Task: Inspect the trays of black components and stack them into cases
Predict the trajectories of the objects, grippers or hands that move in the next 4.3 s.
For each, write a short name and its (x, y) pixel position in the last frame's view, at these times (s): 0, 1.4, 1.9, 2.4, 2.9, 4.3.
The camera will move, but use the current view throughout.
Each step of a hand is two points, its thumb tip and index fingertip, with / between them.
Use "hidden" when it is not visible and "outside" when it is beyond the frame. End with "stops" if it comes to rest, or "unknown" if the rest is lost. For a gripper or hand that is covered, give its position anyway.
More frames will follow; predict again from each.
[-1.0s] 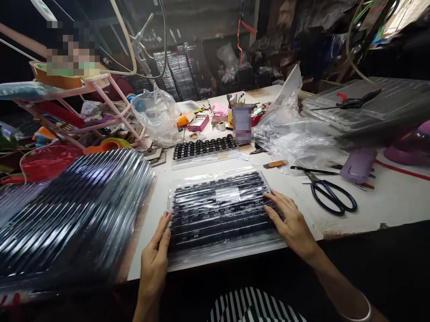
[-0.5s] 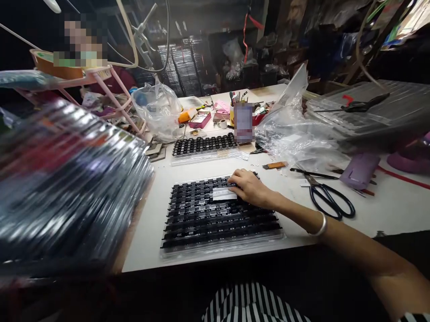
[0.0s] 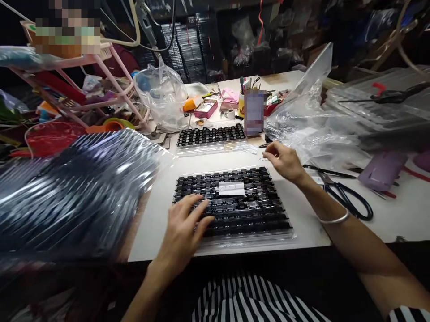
clear ribbed plastic lid: (81, 192) hidden (99, 189) stops
right hand: (260, 158)/(260, 160) (270, 159)/(268, 155) (269, 159)/(269, 154) (272, 161)/(272, 154) (273, 162)/(272, 155) (236, 247)/(230, 200)

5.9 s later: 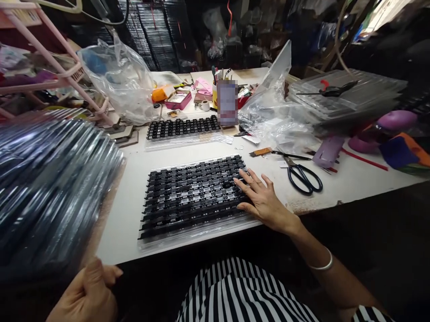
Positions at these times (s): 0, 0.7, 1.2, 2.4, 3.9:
clear tray of black components: (197, 199) (197, 199) (197, 199) (202, 198) (205, 218)
left hand: (104, 264)/(112, 267) (141, 249)/(131, 226) (152, 249)/(145, 226) (144, 239)/(130, 220) (114, 224)/(134, 206)
right hand: (236, 204)/(232, 180) (251, 194)/(247, 175) (249, 194)/(245, 180) (259, 198)/(255, 180) (270, 178)/(252, 178)

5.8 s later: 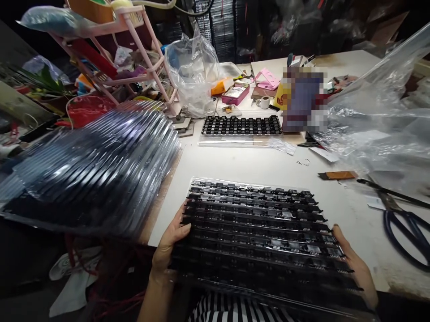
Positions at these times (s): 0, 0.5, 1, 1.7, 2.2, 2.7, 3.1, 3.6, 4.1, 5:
clear tray of black components: (262, 241) (252, 234) (249, 235) (253, 231) (258, 230) (257, 236) (256, 235) (248, 231) (246, 227) (247, 224)
left hand: (192, 219)/(191, 195) (190, 219)/(188, 198) (182, 211)/(180, 194) (193, 221)/(187, 198) (193, 223)/(191, 199) (189, 227)/(191, 203) (190, 228)/(193, 203) (181, 226)/(184, 205) (185, 224)/(185, 203) (188, 226)/(187, 204)
right hand: (329, 236)/(328, 222) (327, 219)/(310, 209) (335, 219)/(312, 207) (334, 224)/(319, 209) (334, 227)/(326, 217) (331, 234)/(328, 225) (336, 235)/(329, 230) (329, 234)/(320, 230) (325, 229)/(314, 221) (330, 231)/(314, 224)

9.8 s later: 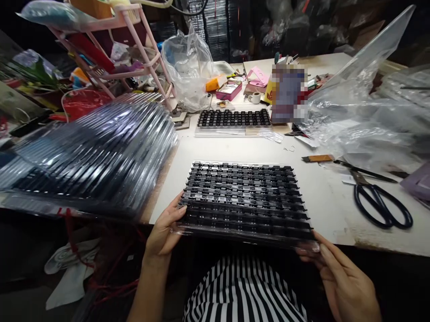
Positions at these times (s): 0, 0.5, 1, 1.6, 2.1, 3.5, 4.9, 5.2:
clear tray of black components: (243, 201) (242, 190) (235, 182) (241, 180) (244, 182) (232, 179) stops
left hand: (188, 205)/(190, 187) (186, 196)/(186, 181) (182, 197)/(180, 182) (187, 197)/(184, 181) (187, 197)/(188, 183) (170, 194)/(174, 183) (175, 191)/(181, 182) (175, 192)/(182, 183)
right hand: (321, 247)/(313, 232) (322, 197)/(300, 204) (307, 194)/(302, 183) (309, 194)/(305, 182) (314, 195)/(303, 185) (310, 195)/(297, 189) (307, 200)/(293, 192) (300, 210)/(290, 190)

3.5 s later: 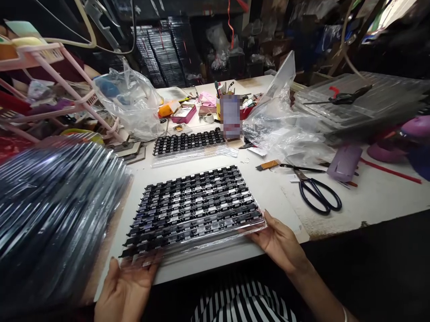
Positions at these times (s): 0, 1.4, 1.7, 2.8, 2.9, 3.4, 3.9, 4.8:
clear tray of black components: (193, 210) (195, 210) (194, 207) (199, 208) (197, 209) (190, 233) (187, 244) (193, 230)
left hand: (117, 255)/(124, 236) (125, 248)/(134, 232) (125, 249)/(135, 233) (119, 259)/(135, 247) (120, 258)/(135, 247) (103, 270)/(117, 249) (141, 248)/(135, 228) unknown
right hand: (263, 210)/(250, 207) (261, 216)/(248, 211) (257, 227)/(246, 209) (260, 224)/(252, 212) (262, 225)/(254, 214) (228, 300)/outside (234, 240)/(223, 234) (267, 202)/(260, 198)

